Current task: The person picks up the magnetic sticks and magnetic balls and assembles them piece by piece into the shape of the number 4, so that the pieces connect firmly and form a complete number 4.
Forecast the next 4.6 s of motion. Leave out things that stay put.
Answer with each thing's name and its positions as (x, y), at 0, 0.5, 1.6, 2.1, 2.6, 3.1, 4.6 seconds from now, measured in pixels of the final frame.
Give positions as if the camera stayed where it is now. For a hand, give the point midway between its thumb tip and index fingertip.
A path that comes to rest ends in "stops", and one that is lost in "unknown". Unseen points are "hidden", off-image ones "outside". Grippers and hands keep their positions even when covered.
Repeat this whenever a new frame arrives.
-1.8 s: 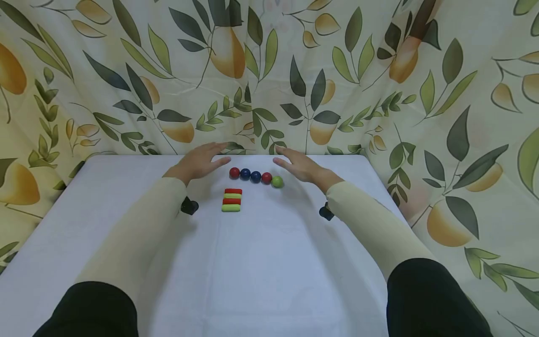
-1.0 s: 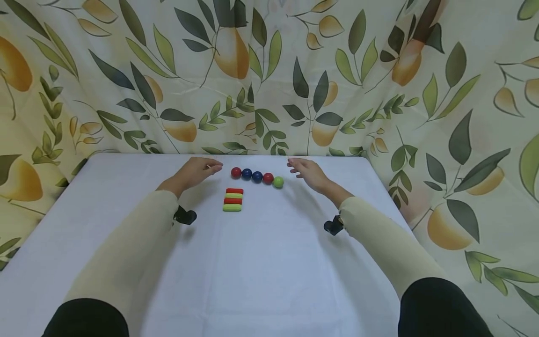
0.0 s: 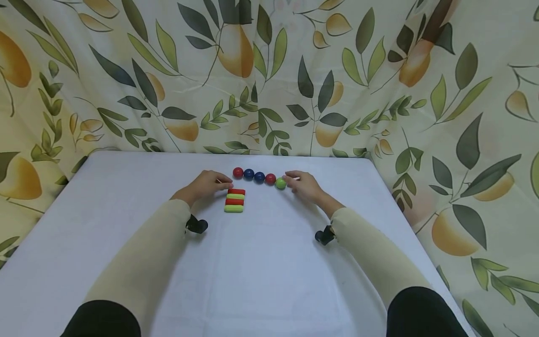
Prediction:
green magnetic ball: (280, 183) (280, 184) (280, 185) (283, 188) (284, 193) (285, 198) (284, 217)
red magnetic stick: (237, 191) (237, 191) (237, 191) (234, 188) (229, 190) (226, 193) (253, 215)
left hand: (242, 185) (244, 189) (243, 190) (241, 187) (235, 189) (232, 192) (259, 211)
right hand: (293, 175) (292, 179) (292, 182) (293, 184) (294, 190) (295, 196) (295, 215)

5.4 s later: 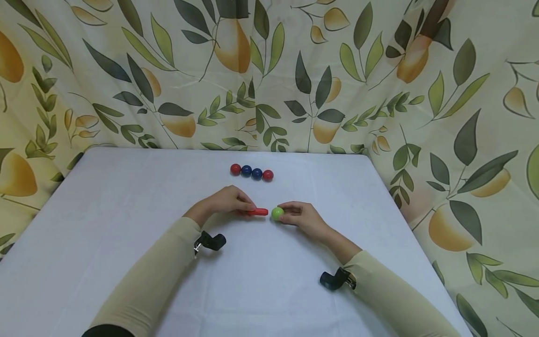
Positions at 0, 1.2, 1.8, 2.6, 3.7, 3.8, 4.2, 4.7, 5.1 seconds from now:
red magnetic ball: (236, 169) (236, 169) (236, 169) (236, 169) (235, 170) (234, 170) (229, 173) (223, 179) (218, 191)
left hand: (264, 209) (270, 208) (259, 191) (239, 165) (245, 169) (245, 169) (238, 172) (232, 178) (226, 190)

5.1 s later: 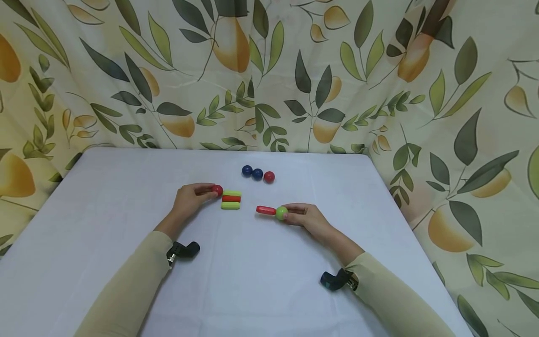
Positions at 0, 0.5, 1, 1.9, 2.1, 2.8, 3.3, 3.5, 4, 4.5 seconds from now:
red magnetic ball: (217, 191) (213, 199) (215, 205) (238, 212) (242, 212) (248, 211) stops
left hand: (225, 190) (221, 199) (223, 205) (246, 211) (249, 211) (257, 211) stops

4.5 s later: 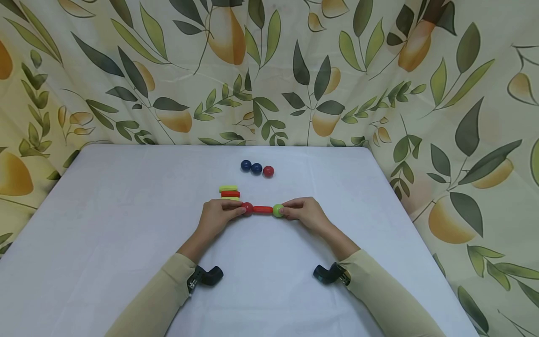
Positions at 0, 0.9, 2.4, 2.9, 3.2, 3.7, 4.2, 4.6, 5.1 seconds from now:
left hand: (254, 207) (257, 207) (231, 187) stops
right hand: (290, 209) (293, 210) (293, 209) (293, 209) (293, 209) (296, 206) (293, 184) (287, 170) (281, 168)

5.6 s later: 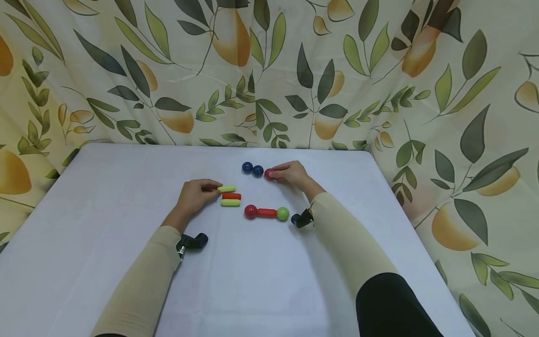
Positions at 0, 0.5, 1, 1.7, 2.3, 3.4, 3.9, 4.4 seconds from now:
lime green magnetic stick: (227, 189) (225, 188) (225, 188) (234, 186) (237, 186) (237, 186) (239, 187) (246, 188)
red magnetic ball: (269, 174) (273, 179) (275, 186) (268, 187) (258, 188) (252, 186) (253, 185) (260, 183)
left hand: (231, 189) (230, 189) (229, 188) (238, 186) stops
right hand: (280, 172) (283, 177) (286, 184) (279, 185) (270, 185) (262, 184) (264, 183) (270, 182)

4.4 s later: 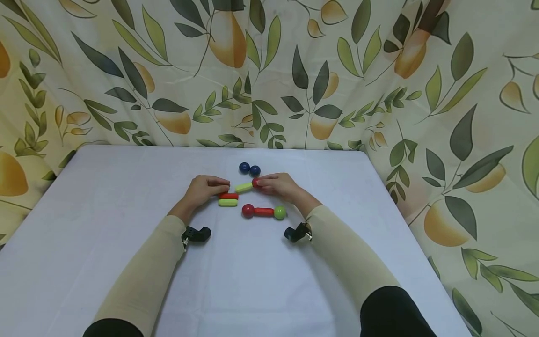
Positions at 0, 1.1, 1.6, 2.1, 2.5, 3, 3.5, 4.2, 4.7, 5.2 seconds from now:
lime green magnetic stick: (243, 188) (255, 189) (256, 191) (256, 192) (253, 193) stops
left hand: (239, 186) (231, 192) stops
right hand: (267, 182) (276, 179) (275, 178) (271, 178) (267, 178) (264, 179) (264, 181) (263, 183) (269, 178) (270, 168)

